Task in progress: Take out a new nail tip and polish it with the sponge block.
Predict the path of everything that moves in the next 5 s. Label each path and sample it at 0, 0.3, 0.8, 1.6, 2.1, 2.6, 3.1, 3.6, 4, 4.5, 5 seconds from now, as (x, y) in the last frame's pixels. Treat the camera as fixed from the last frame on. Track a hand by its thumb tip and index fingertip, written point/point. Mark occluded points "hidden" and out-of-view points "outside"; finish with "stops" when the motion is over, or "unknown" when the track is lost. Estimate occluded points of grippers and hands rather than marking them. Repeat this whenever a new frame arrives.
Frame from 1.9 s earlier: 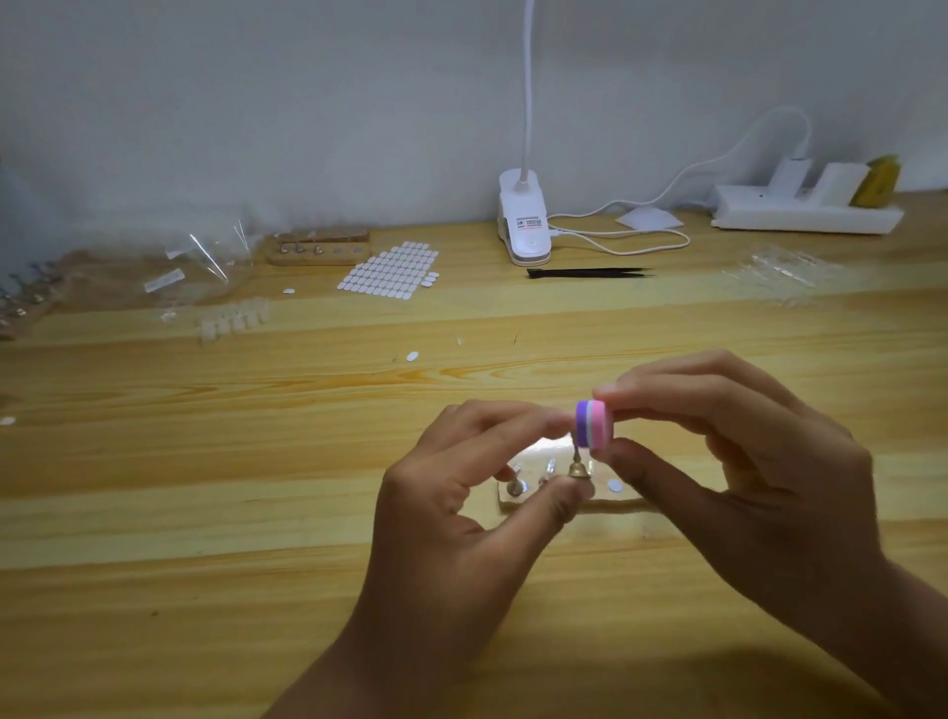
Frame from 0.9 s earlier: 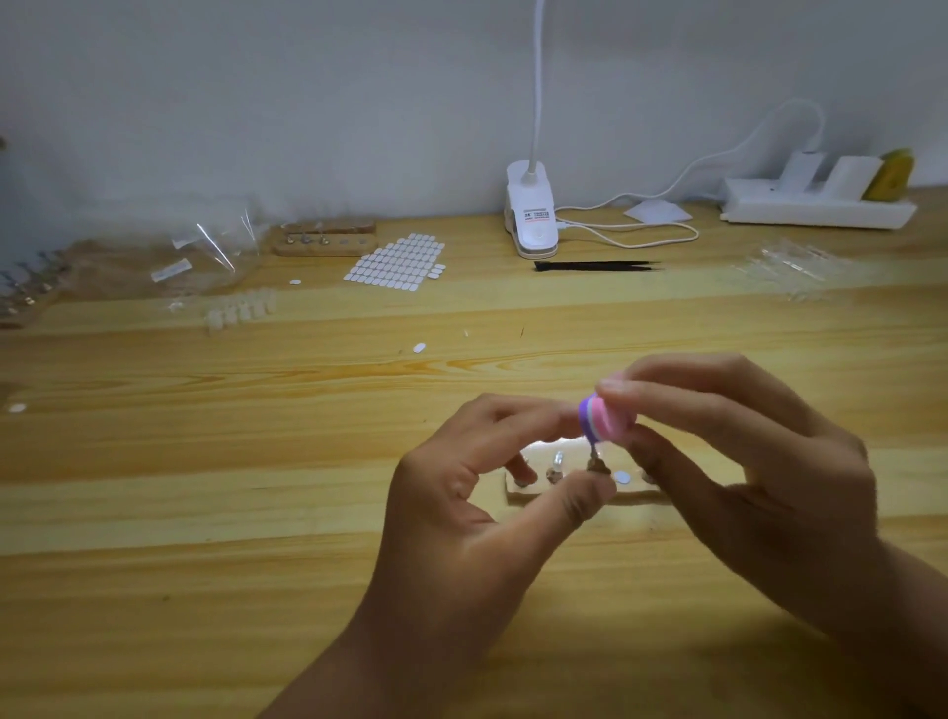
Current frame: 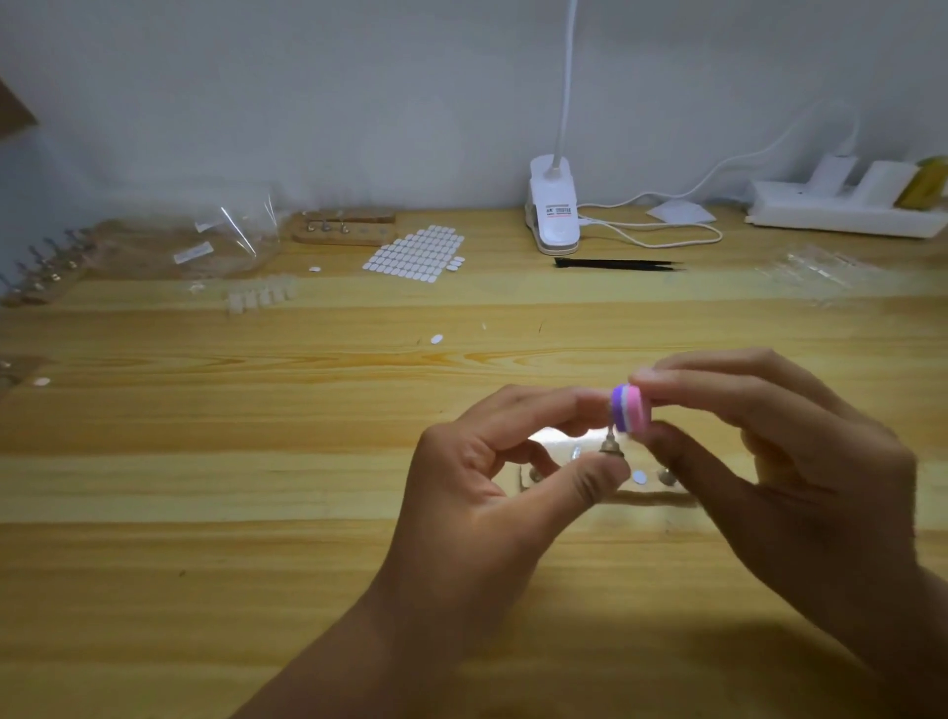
pink and purple sponge block: (630, 409) (625, 423) (623, 415) (610, 432) (610, 436) (617, 431) (607, 442) (593, 470) (610, 443) (627, 426) (595, 466)
gold metal stand with nail tip: (612, 440) (606, 443) (607, 440) (596, 430) stops
left hand: (627, 461)/(631, 399) (628, 458)/(634, 398) (633, 464)/(633, 403) (587, 427)/(608, 435) (582, 418)/(613, 456) (580, 425)/(611, 461) (590, 428)/(614, 462) (589, 425)/(618, 465) (584, 426)/(619, 461) stops
right hand: (639, 426)/(645, 379) (638, 426)/(651, 380) (638, 419)/(643, 381) (640, 428)/(623, 396) (638, 436)/(621, 414) (636, 433)/(625, 411) (628, 444)/(614, 419) (623, 456)/(607, 433) (630, 441)/(617, 419) (644, 428)/(635, 404) (624, 458)/(612, 422)

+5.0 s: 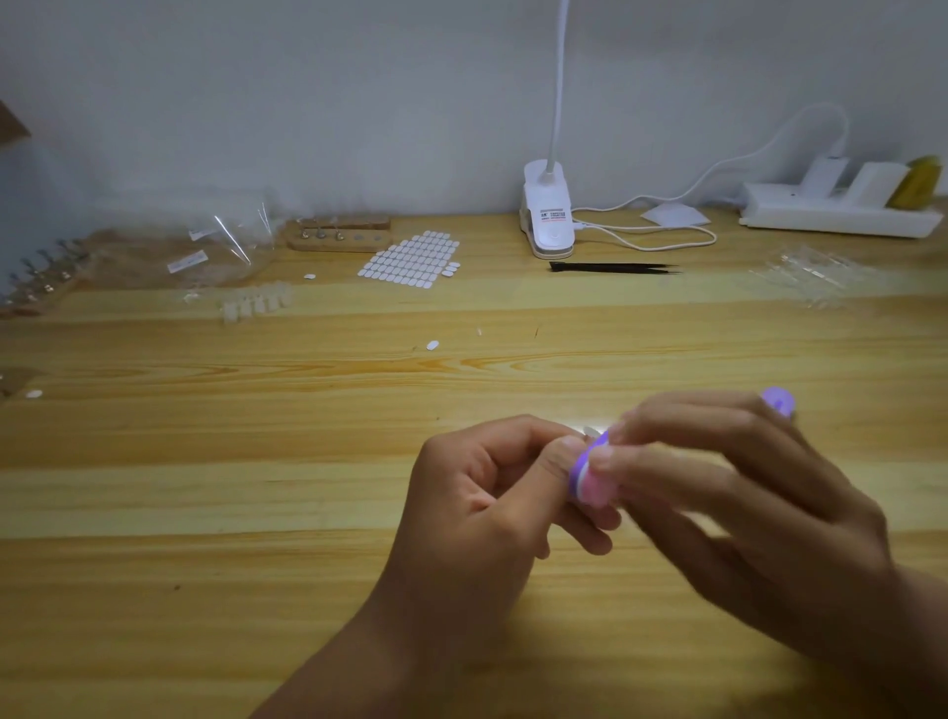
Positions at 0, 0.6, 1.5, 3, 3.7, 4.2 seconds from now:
pink and purple sponge block: (592, 473) (595, 485) (631, 432) (607, 439) (617, 433) (615, 435)
gold metal stand with nail tip: (588, 434) (593, 433) (594, 435) (601, 472) stops
left hand: (578, 433)/(617, 466) (577, 431)/(615, 467) (596, 437)/(611, 446) (632, 493)/(618, 423) (625, 484)/(613, 425) (626, 485)/(620, 422)
right hand: (622, 464)/(609, 429) (616, 473)/(603, 438) (645, 431)/(630, 406) (625, 446)/(601, 400) (642, 438)/(619, 406) (639, 437)/(619, 406)

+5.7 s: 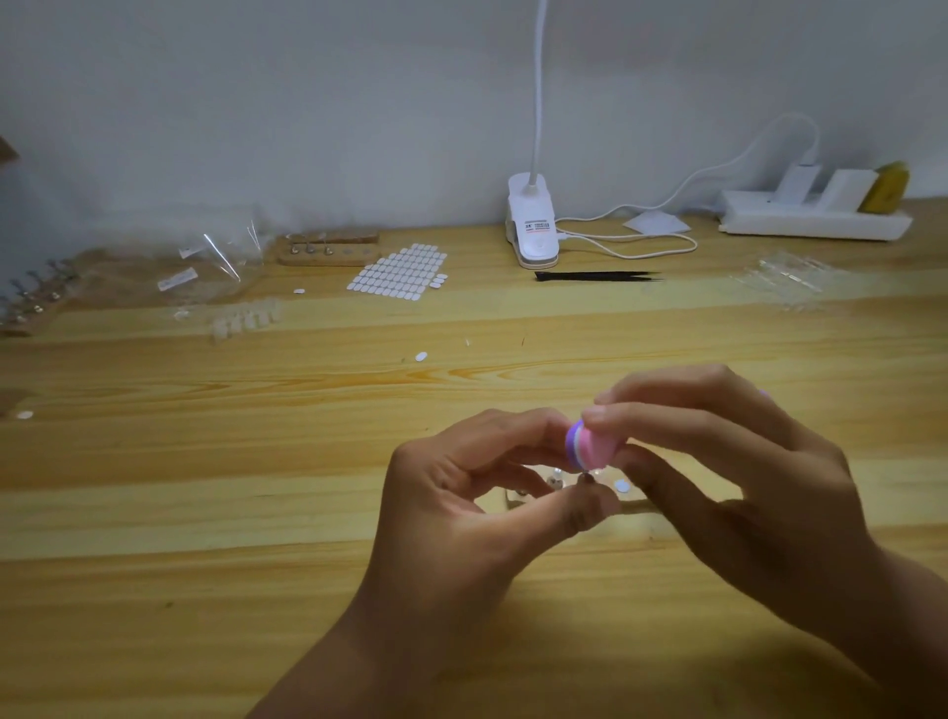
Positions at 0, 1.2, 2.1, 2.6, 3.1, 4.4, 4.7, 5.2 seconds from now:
pink and purple sponge block: (591, 445) (594, 427) (616, 407) (610, 417) (602, 429) (607, 430) (604, 432) (599, 435)
gold metal stand with nail tip: (585, 477) (576, 462) (571, 434) (554, 427) (561, 428) (576, 447) stops
left hand: (617, 491)/(603, 427) (613, 487)/(589, 423) (603, 480)/(589, 429) (543, 425)/(562, 416) (562, 440)/(590, 456) (574, 455)/(612, 473) stops
right hand: (625, 437)/(604, 403) (618, 439)/(604, 396) (633, 415)/(627, 378) (631, 425)/(611, 398) (621, 435)/(602, 401) (628, 438)/(617, 398) (626, 439)/(608, 417) (623, 442)/(605, 415)

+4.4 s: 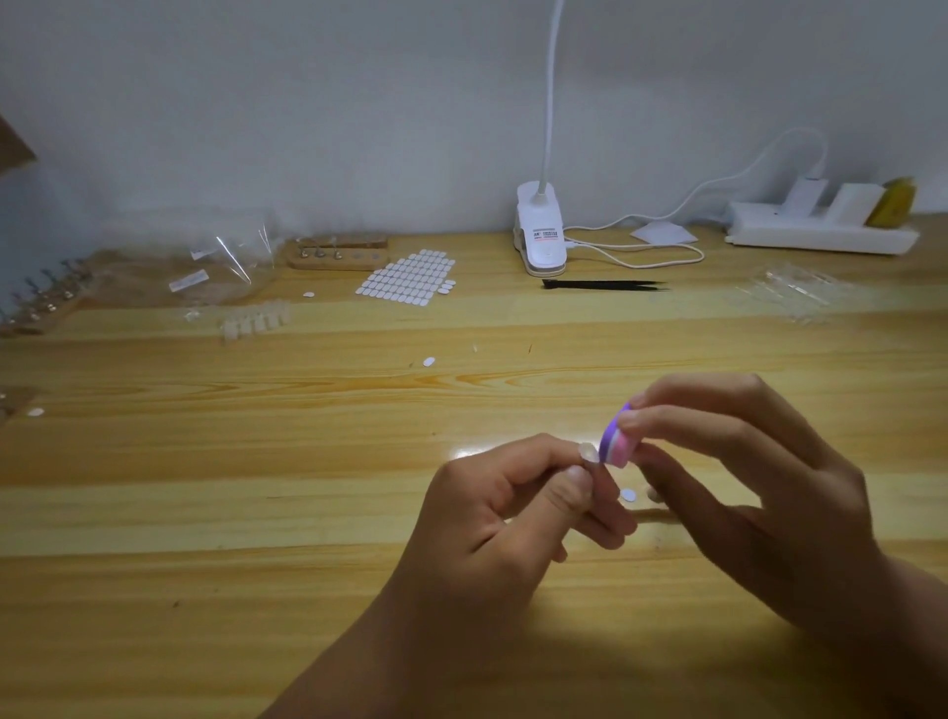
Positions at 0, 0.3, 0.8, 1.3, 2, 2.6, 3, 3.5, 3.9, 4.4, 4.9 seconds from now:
pink and purple sponge block: (618, 439) (615, 441) (610, 443) (585, 487) (612, 435) (601, 459) (611, 446) (625, 434) (603, 487) (631, 446) (613, 507)
gold metal stand with nail tip: (587, 455) (584, 454) (581, 451) (585, 449) (574, 449) (575, 446) (577, 447) (566, 451) (578, 459) (591, 469) (592, 473)
left hand: (585, 463)/(622, 482) (585, 464)/(618, 485) (584, 459)/(615, 481) (594, 463)/(620, 485) (570, 461)/(600, 480) (579, 461)/(611, 471) (578, 458)/(609, 465) (555, 461)/(584, 510) (569, 468)/(595, 527) (585, 478)/(605, 537) (590, 487)/(600, 550)
right hand: (638, 447)/(629, 407) (636, 448)/(620, 426) (633, 451)/(616, 424) (614, 475)/(590, 451) (632, 441)/(616, 415) (630, 453)/(601, 427) (629, 458)/(619, 411) (646, 445)/(630, 406) (629, 472)/(611, 436) (651, 454)/(640, 400) (636, 479)/(620, 432)

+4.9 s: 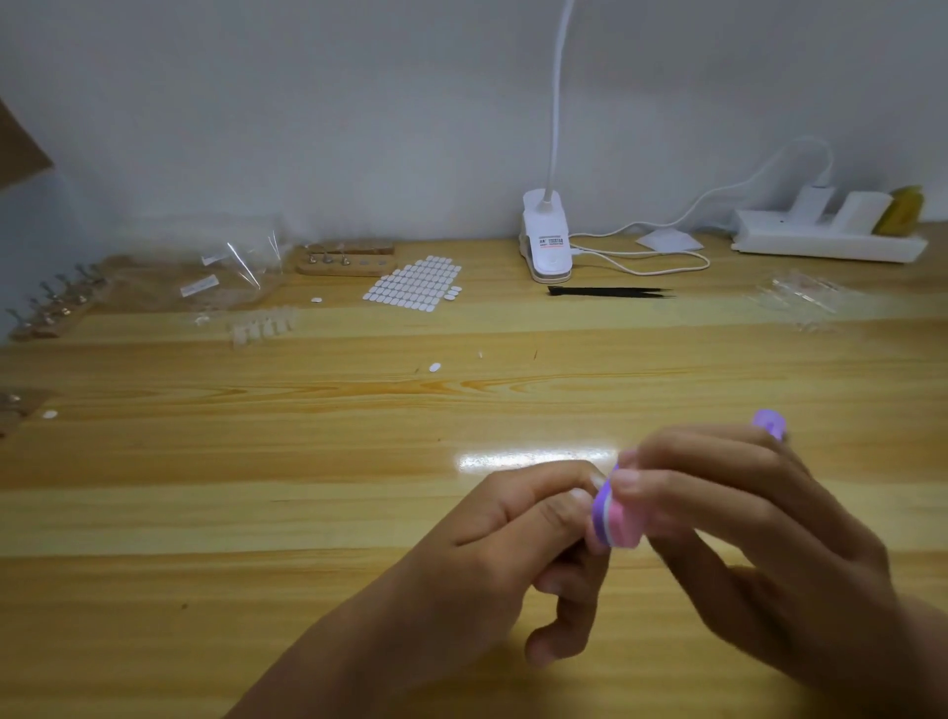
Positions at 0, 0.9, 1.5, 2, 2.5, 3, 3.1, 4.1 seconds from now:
pink and purple sponge block: (618, 514) (621, 498) (616, 445) (675, 439) (724, 432) (736, 454) (744, 451) (722, 471)
gold metal stand with nail tip: (597, 480) (588, 470) (595, 473) (598, 469) (647, 468) (628, 495) stops
silver metal stand with nail tip: (662, 500) (662, 500) (662, 500) (662, 500) (662, 500) (662, 500) (668, 497) (637, 532)
left hand: (595, 494)/(604, 558) (584, 478)/(598, 545) (584, 475)/(607, 516) (593, 475)/(618, 472) (589, 493)/(580, 427) (572, 491)/(564, 476) (573, 489)/(565, 474) (635, 526)/(636, 475)
right hand: (641, 487)/(625, 440) (646, 480)/(626, 436) (650, 441)/(621, 397) (696, 462)/(654, 435) (652, 478)/(639, 452) (691, 530)/(659, 485) (694, 510)/(668, 483) (666, 528)/(625, 502)

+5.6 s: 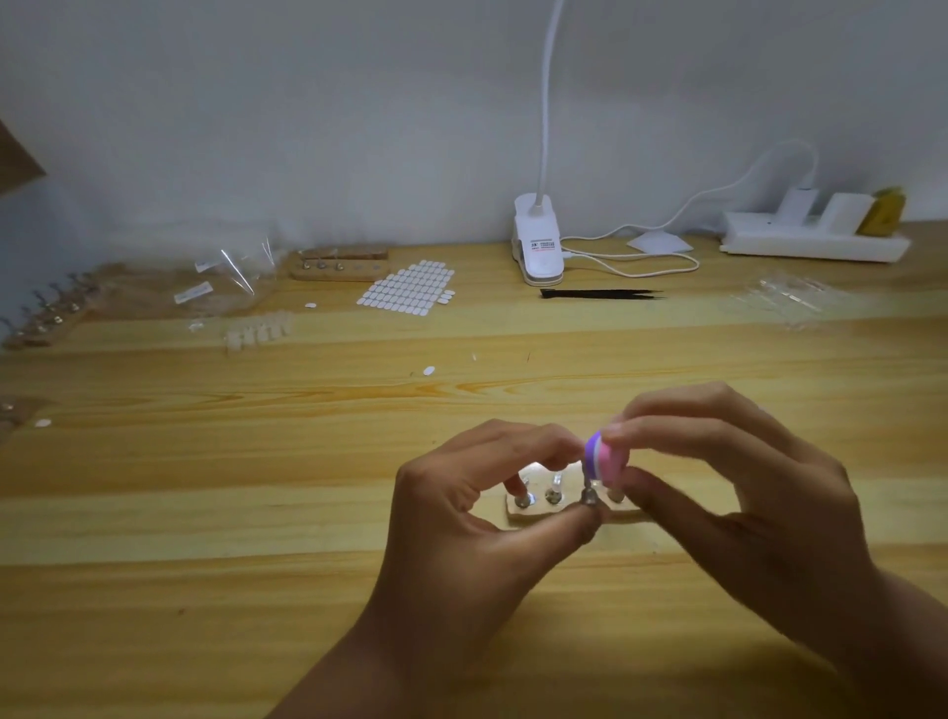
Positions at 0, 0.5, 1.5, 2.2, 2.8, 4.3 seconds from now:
silver metal stand with nail tip: (588, 486) (583, 478) (586, 488) (586, 488) (581, 481) (567, 491)
left hand: (601, 505)/(603, 452) (596, 499)/(596, 443) (612, 504)/(608, 444) (602, 511)/(602, 448) (601, 506)/(599, 453) (567, 508)/(586, 455)
right hand: (617, 466)/(612, 430) (613, 466)/(610, 432) (615, 476)/(612, 446) (620, 463)/(613, 427) (613, 461)/(609, 429) (614, 461)/(586, 433)

